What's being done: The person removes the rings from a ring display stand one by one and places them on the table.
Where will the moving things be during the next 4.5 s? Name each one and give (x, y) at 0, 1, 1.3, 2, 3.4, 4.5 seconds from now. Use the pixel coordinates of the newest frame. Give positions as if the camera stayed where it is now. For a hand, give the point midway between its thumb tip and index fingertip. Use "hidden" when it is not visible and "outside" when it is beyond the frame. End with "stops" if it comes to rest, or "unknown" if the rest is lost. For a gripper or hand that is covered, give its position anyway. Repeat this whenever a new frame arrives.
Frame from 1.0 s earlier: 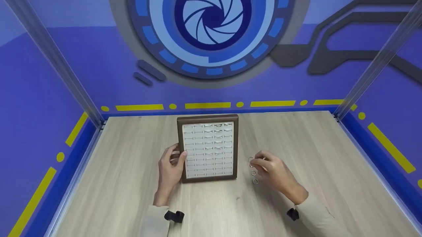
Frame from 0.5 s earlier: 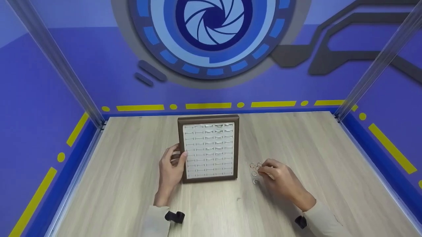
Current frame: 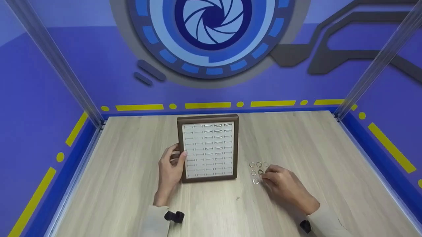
right hand: (264, 181) (265, 185) (265, 185) (261, 173) (235, 139) (221, 129)

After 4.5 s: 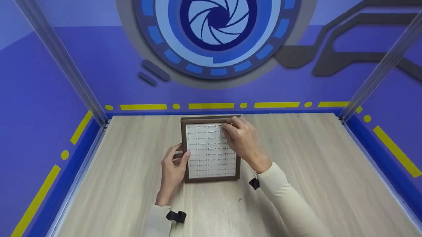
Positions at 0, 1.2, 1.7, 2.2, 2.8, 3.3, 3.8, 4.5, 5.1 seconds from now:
shiny metal ring: (222, 126) (222, 125) (221, 125) (224, 127) (233, 137) (243, 148) (255, 157) (270, 175) (272, 181)
right hand: (224, 129) (226, 130) (226, 130) (227, 132) (236, 142) (247, 153) (259, 163) (272, 181) (275, 185)

